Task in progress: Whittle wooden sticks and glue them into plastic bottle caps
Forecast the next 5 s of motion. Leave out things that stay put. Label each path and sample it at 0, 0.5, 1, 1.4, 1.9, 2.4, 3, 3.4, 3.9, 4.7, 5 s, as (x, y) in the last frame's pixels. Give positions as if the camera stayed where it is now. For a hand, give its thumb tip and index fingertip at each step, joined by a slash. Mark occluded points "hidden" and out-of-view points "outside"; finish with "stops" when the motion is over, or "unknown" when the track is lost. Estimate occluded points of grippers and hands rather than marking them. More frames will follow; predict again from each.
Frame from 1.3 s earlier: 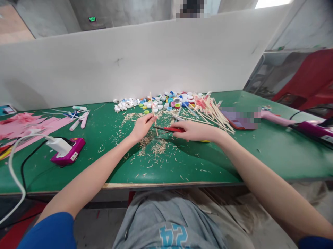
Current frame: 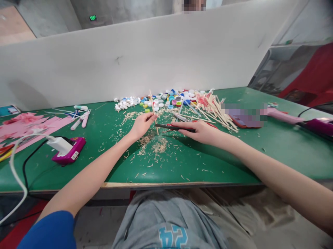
red and black utility knife: (178, 128) (177, 130) (178, 134) (176, 130) (176, 131) (176, 134) (176, 131) (175, 132) (176, 133) (174, 133) (171, 132)
right hand: (181, 131)/(172, 124) (179, 133)/(169, 126) (180, 137)/(171, 131) (179, 133)/(172, 127) (179, 135)/(170, 127) (178, 137)/(169, 130) (179, 135)/(171, 128) (179, 136)/(170, 128) (178, 138)/(170, 129) (183, 138)/(170, 129) (181, 138)/(169, 127)

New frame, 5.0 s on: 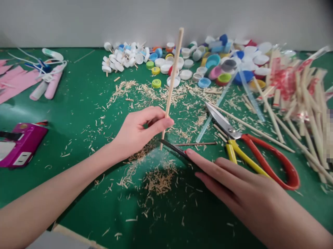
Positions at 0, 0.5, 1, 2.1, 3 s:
thin wooden stick: (171, 90) (163, 95) (162, 98) (175, 94) (170, 99)
red and black utility knife: (188, 158) (186, 158) (177, 156) (185, 158) (187, 164)
left hand: (170, 118)/(161, 131) (167, 119)/(161, 130) (163, 120)/(158, 131) (172, 123)/(165, 133) (175, 98)/(177, 121)
right hand: (206, 180)/(187, 150) (218, 184)/(188, 149) (201, 174)/(178, 149) (204, 180)/(183, 153) (206, 183)/(184, 157)

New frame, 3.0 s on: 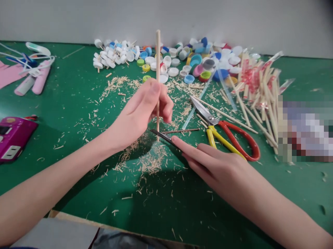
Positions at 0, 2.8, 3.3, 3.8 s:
thin wooden stick: (158, 84) (185, 60) (182, 60) (179, 61)
red and black utility knife: (176, 145) (180, 163) (176, 153) (182, 163)
left hand: (162, 83)/(165, 104) (170, 69)/(198, 90) unknown
right hand: (191, 159)/(173, 139) (207, 185)/(183, 157) (198, 175)/(178, 147) (197, 181)/(183, 154)

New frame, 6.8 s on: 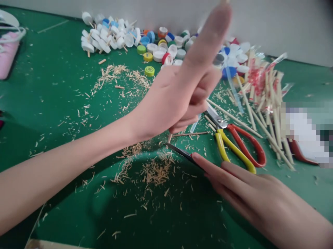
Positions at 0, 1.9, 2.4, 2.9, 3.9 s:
red and black utility knife: (194, 160) hidden (221, 181) (210, 174) (191, 156)
right hand: (221, 181)/(196, 153) (214, 183)/(195, 157) (228, 190)/(199, 161) (228, 191)/(200, 159) (229, 184)/(200, 154)

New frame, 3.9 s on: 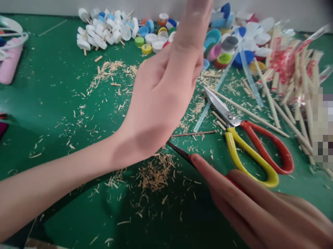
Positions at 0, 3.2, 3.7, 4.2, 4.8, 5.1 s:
thin wooden stick: hidden (165, 136) (160, 147) (163, 145) (166, 143) (166, 142)
red and black utility knife: (193, 160) (202, 162) (199, 161) (198, 163) stops
right hand: (241, 197)/(202, 159) (228, 181)/(207, 155) (222, 183)/(201, 152) (215, 178)/(194, 155) (218, 178)/(198, 153) (216, 180)/(196, 156)

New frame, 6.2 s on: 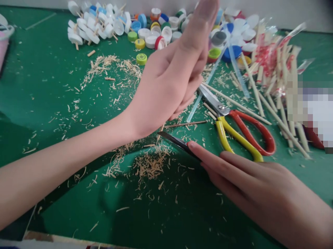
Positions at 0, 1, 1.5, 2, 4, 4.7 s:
thin wooden stick: (162, 129) (164, 126) (160, 130) (158, 137) hidden hidden

